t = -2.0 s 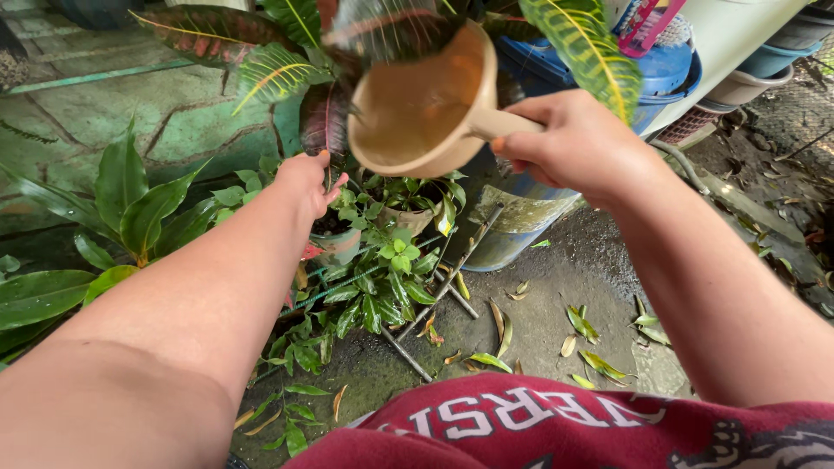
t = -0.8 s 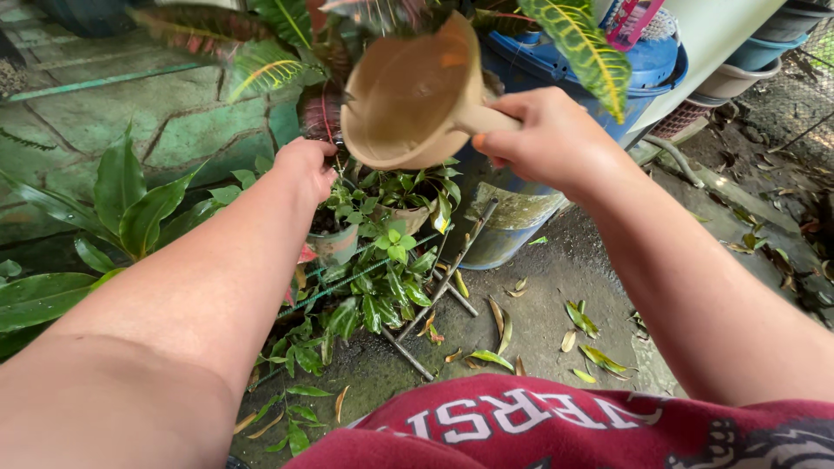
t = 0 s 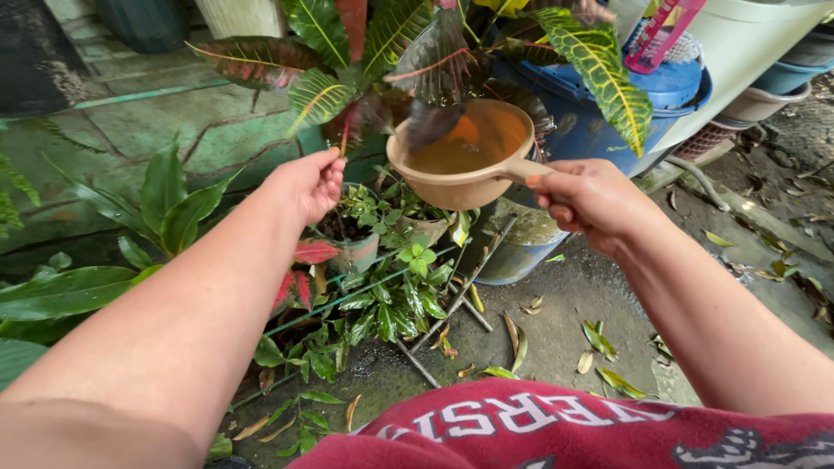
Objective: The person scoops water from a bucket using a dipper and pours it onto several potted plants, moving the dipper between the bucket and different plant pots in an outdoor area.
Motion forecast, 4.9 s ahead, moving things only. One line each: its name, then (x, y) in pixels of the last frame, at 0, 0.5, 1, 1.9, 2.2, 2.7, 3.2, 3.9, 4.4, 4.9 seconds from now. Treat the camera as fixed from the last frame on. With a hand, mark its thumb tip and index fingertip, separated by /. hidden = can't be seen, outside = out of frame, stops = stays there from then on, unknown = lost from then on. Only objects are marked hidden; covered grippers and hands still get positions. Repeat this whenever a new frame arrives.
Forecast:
beige plastic water dipper: (460, 151) (448, 182) (437, 196) (353, 134) (400, 73) (385, 39) (376, 47) (346, 30) (340, 26) (356, 21)
left hand: (336, 150)/(338, 161) (311, 164)/(312, 171) (276, 148)/(279, 148) (291, 102)/(301, 107) (334, 75)/(326, 82) (367, 113)/(368, 123) (362, 112)/(359, 115) (338, 96)/(345, 101) (290, 85)/(303, 99) (345, 76)/(332, 93)
right hand: (533, 182)/(526, 185) (530, 209)/(530, 221) (571, 226)/(564, 239) (492, 184)/(478, 193) (489, 135)/(481, 153) (436, 92)/(444, 83) (455, 75)/(454, 93) (405, 80)/(408, 71) (427, 53)/(428, 67) (418, 47)/(425, 37)

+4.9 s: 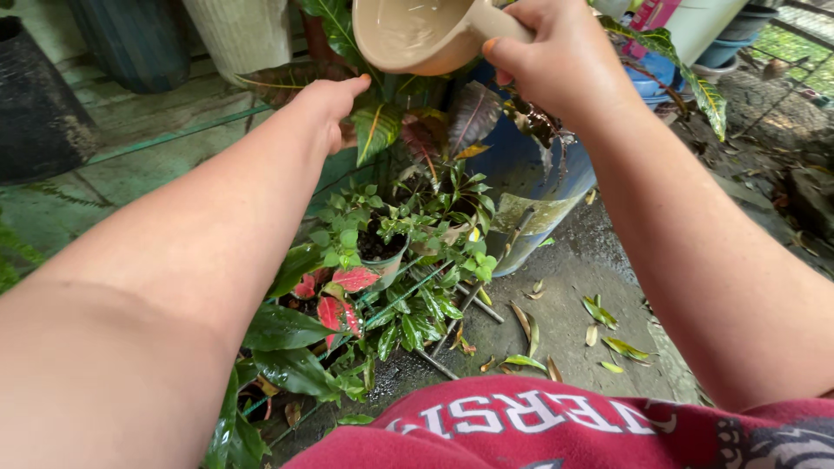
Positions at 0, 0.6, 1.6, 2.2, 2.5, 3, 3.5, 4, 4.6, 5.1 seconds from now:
beige plastic water dipper: (417, 26) (427, 26) (406, 43) (458, 94) (464, 114) (459, 114) (454, 113) (449, 113) (462, 137) (521, 150)
small withered yellow leaf: hidden hidden hidden hidden hidden hidden hidden (319, 157) (406, 313) (471, 305)
left hand: (363, 79)/(347, 98) (385, 90)/(389, 92) (351, 121)/(358, 134) (320, 196)/(325, 198) (332, 210)/(336, 210) (366, 200)/(364, 204) (367, 207)/(358, 211) (315, 150)/(317, 155) (402, 311)/(392, 318) (463, 299)/(456, 290)
right hand: (490, 47)/(487, 36) (506, 29)/(507, 42) (507, 62)/(505, 73) (579, 113)/(561, 111) (581, 98)/(594, 105) (573, 92)/(580, 117) (573, 95)/(580, 114) (558, 91)/(564, 98) (585, 144)/(591, 161) (650, 160)/(614, 152)

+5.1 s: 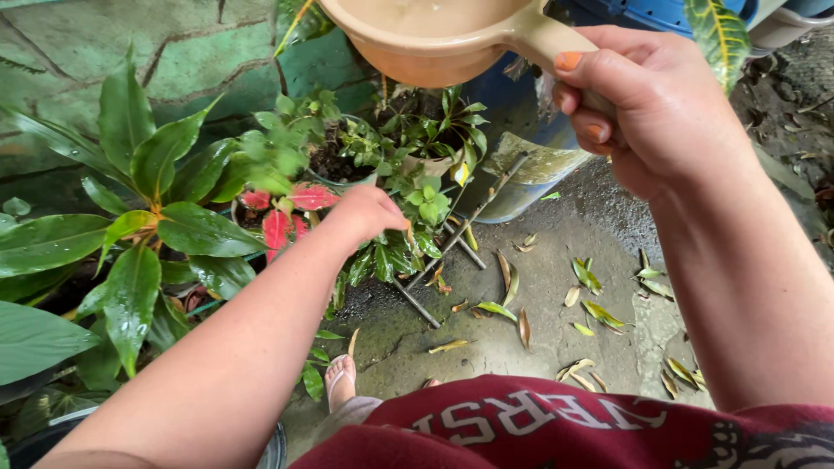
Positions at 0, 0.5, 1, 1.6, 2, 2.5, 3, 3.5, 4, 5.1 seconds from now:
beige plastic water dipper: (430, 29) (469, 99) outside outside outside outside outside outside outside outside
left hand: (403, 227)/(400, 218) (345, 164)/(350, 159) outside (348, 6)/outside outside outside (328, 23)/(321, 5) outside/(310, 19) outside (221, 113)/(242, 113)
right hand: (567, 64)/(540, 55) (597, 150)/(568, 139) (579, 69)/(546, 32) outside outside outside outside outside outside (290, 76)/(284, 15)

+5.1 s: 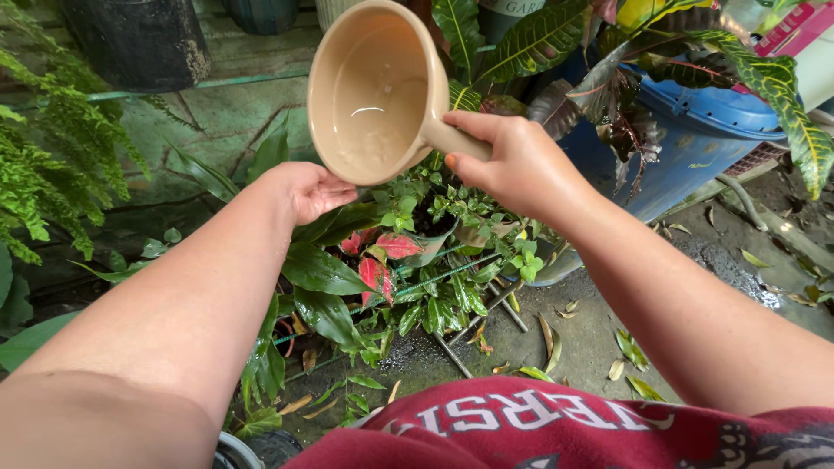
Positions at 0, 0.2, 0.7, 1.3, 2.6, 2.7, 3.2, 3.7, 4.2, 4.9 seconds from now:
beige plastic water dipper: (378, 92) (368, 97) (366, 97) (375, 73) (261, 84) (248, 92) (145, 138) (227, 148) (55, 161) (55, 130)
left hand: (336, 176)/(351, 176) (338, 181)/(349, 174) (337, 179)/(346, 175) (292, 150)/(294, 141) (197, 174)/(208, 173) (199, 180)/(211, 179) (133, 177)/(151, 162) (75, 204)/(92, 194) (99, 209)/(122, 201) (31, 208)/(52, 197)
right hand: (456, 164)/(450, 116) (448, 171)/(440, 119) (447, 174)/(438, 122) (448, 132)/(444, 92) (348, 139)/(342, 96) (333, 150)/(329, 96) (257, 167)/(237, 118) (314, 175)/(297, 152) (188, 223)/(174, 159) (164, 169)/(158, 133)

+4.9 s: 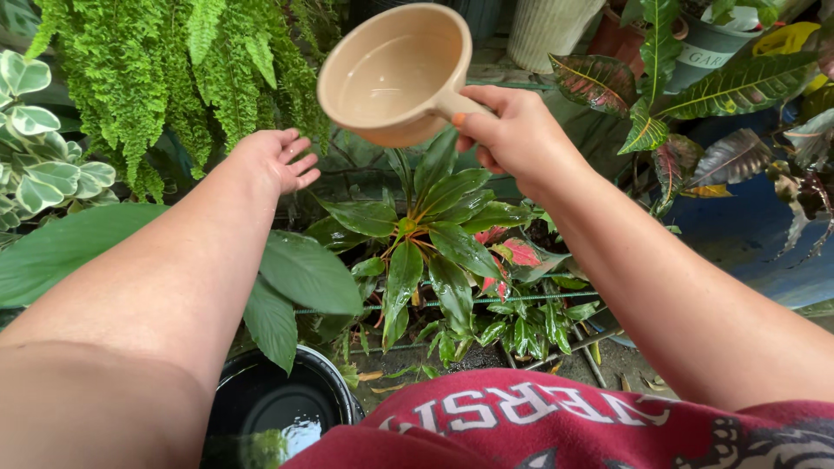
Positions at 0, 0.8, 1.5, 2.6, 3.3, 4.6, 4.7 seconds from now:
beige plastic water dipper: (395, 74) (357, 61) (488, 60) (529, 82) (467, 147) (325, 411) (323, 412)
left hand: (288, 136)/(297, 133) (303, 130)/(309, 124) (359, 112)/(359, 110) (400, 126)/(403, 129) (367, 195)/(370, 194) (141, 402)/(157, 374) (136, 407)/(155, 374)
right hand: (457, 119)/(447, 94) (419, 127)/(414, 85) (546, 110)/(540, 77) (579, 151)/(577, 115) (553, 178)/(549, 199) (372, 427)/(367, 423) (364, 431)/(366, 426)

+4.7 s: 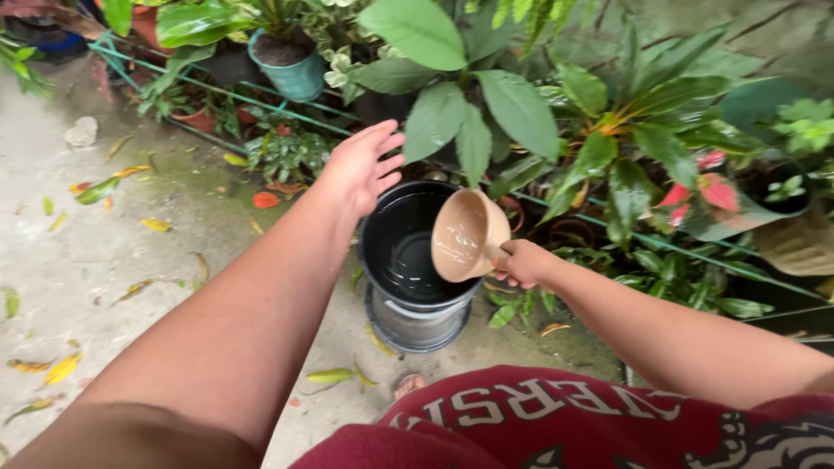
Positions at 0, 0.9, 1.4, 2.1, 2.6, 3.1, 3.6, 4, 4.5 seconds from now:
beige plastic water dipper: (468, 234) (431, 247) (533, 128) outside outside outside outside outside outside
left hand: (385, 129)/(394, 122) (368, 161)/(376, 156) (459, 110)/(464, 113) (744, 65)/(735, 72) outside outside outside outside outside
right hand: (496, 261)/(495, 264) (476, 267)/(469, 277) (619, 205)/(595, 207) outside outside unknown

